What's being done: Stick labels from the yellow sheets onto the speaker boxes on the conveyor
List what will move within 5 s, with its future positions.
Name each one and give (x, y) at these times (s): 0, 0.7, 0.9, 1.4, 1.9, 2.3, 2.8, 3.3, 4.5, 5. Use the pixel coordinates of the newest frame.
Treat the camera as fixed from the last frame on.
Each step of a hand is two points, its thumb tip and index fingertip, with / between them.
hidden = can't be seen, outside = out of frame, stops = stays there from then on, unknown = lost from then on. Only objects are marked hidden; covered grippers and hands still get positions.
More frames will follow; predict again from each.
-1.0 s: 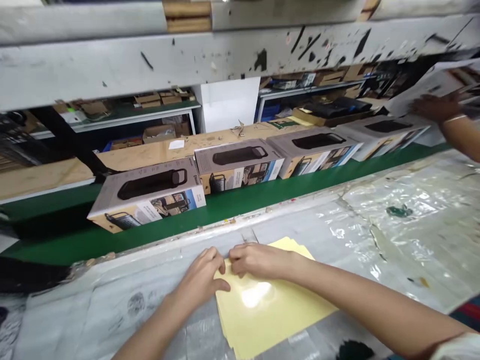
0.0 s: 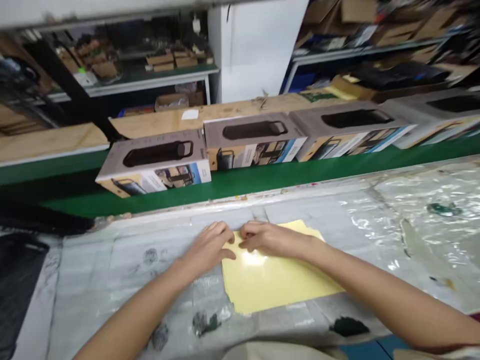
grey speaker box: (155, 163) (155, 163) (166, 169) (164, 170) (166, 168) (182, 165) (239, 148) (239, 148) (196, 132) (166, 135)
yellow label sheets: (274, 270) (224, 231) (224, 231) (224, 231) (224, 231) (224, 231) (402, 254) (410, 256) (356, 230) (356, 230)
left hand: (232, 258)/(231, 249) (172, 163)/(182, 162) (137, 134)/(142, 135) (139, 141)/(143, 145) (146, 139)/(150, 138) (183, 137)/(169, 139) (338, 254)/(342, 249) (345, 259)/(344, 254) (233, 142)/(220, 130) (210, 143)/(199, 134)
right hand: (246, 247)/(243, 255) (219, 183)/(226, 184) (175, 149)/(177, 145) (147, 139)/(145, 132) unknown

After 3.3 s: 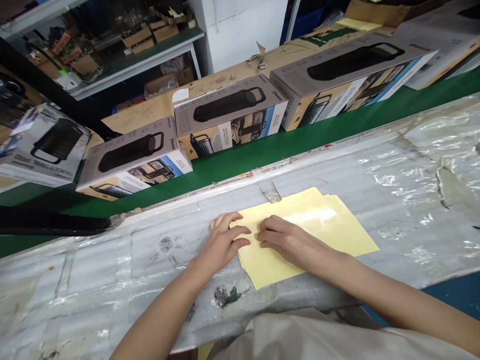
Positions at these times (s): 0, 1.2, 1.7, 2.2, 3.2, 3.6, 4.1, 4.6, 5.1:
grey speaker box: (135, 160) (85, 157) (64, 165) (70, 167) (67, 159) (54, 164) stops
grey speaker box: (229, 117) (229, 117) (229, 117) (229, 117) (229, 117) (229, 117) (229, 117) (199, 120) (198, 121)
yellow label sheets: (300, 236) (251, 217) (251, 217) (251, 217) (296, 233) (306, 232) (308, 233) (287, 227) (287, 227)
left hand: (247, 240)/(250, 235) (148, 147)/(137, 135) (129, 152)/(120, 143) (126, 151)/(116, 142) (136, 148)/(131, 148) (257, 237)/(263, 236) (258, 242)/(270, 237) (195, 140)/(189, 122) (186, 137)/(184, 124)
right hand: (263, 236)/(259, 244) (191, 155)/(198, 150) (123, 135)/(125, 126) (118, 135)/(126, 137) (297, 226)/(288, 228) (285, 230)/(279, 241) (293, 240)/(297, 247) (217, 140)/(221, 135) (192, 127)/(182, 124)

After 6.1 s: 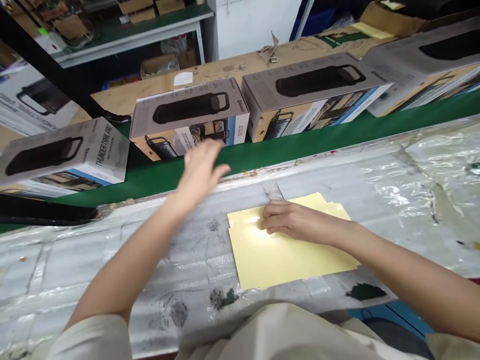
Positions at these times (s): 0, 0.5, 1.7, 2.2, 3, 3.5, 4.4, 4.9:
grey speaker box: (191, 118) (191, 118) (192, 144) (190, 158) (160, 153) (164, 149) stops
yellow label sheets: (289, 243) (294, 243) hidden hidden (270, 246) (293, 243) (298, 240) (290, 232)
left hand: (226, 167)/(223, 153) (256, 251)/(254, 240) (141, 147)/(143, 145) (134, 153)/(136, 151) unknown
right hand: (266, 226)/(264, 235) (270, 228)/(263, 234) (128, 134)/(128, 124) (123, 149)/(112, 142) (166, 160)/(147, 169) (304, 242)/(291, 241) (275, 266)/(263, 269) (292, 255)/(300, 262)

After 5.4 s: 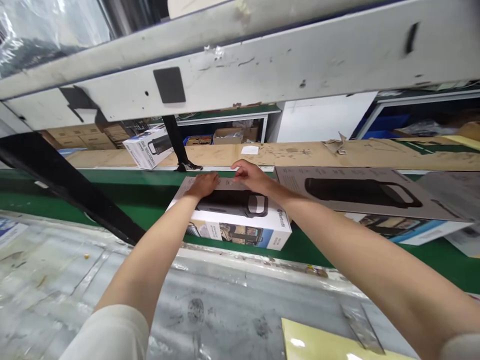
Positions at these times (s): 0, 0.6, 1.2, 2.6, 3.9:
grey speaker box: (229, 210) (226, 213) (217, 198) (210, 210) (171, 199)
yellow label sheets: (330, 344) (330, 344) (330, 344) outside outside
left hand: (216, 175)/(218, 178) (212, 177)/(214, 180) (227, 177)/(218, 173) outside (215, 202)/(209, 188)
right hand: (233, 180)/(233, 172) (225, 179)/(218, 170) (341, 355)/(326, 349) outside (212, 187)/(217, 183)

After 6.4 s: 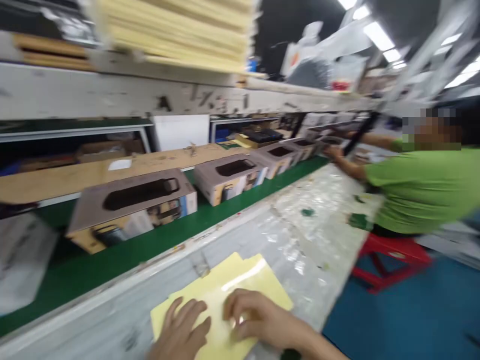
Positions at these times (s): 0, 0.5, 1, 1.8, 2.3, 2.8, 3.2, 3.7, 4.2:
grey speaker box: (135, 208) (137, 208) (134, 206) (122, 212) (118, 218) (112, 227) stops
yellow label sheets: (221, 305) (177, 304) (177, 304) (177, 304) (177, 304) (218, 323) (223, 321) (227, 299) (227, 308)
right hand: (234, 341)/(243, 331) (150, 250)/(158, 242) (64, 210)/(65, 200) (72, 211)/(52, 221) unknown

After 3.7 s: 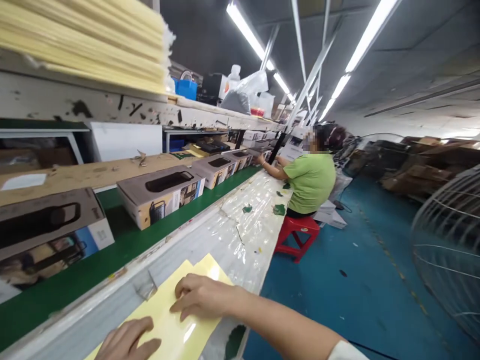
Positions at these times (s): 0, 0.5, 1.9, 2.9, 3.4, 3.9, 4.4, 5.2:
grey speaker box: (49, 235) (49, 235) outside outside outside outside outside outside
yellow label sheets: (176, 315) (171, 322) (137, 352) (169, 338) (172, 334) outside stops
right hand: (175, 323)/(174, 315) (189, 317)/(195, 307) outside (185, 336)/(181, 343) (191, 340)/(189, 349) (165, 283)/(169, 288) outside outside

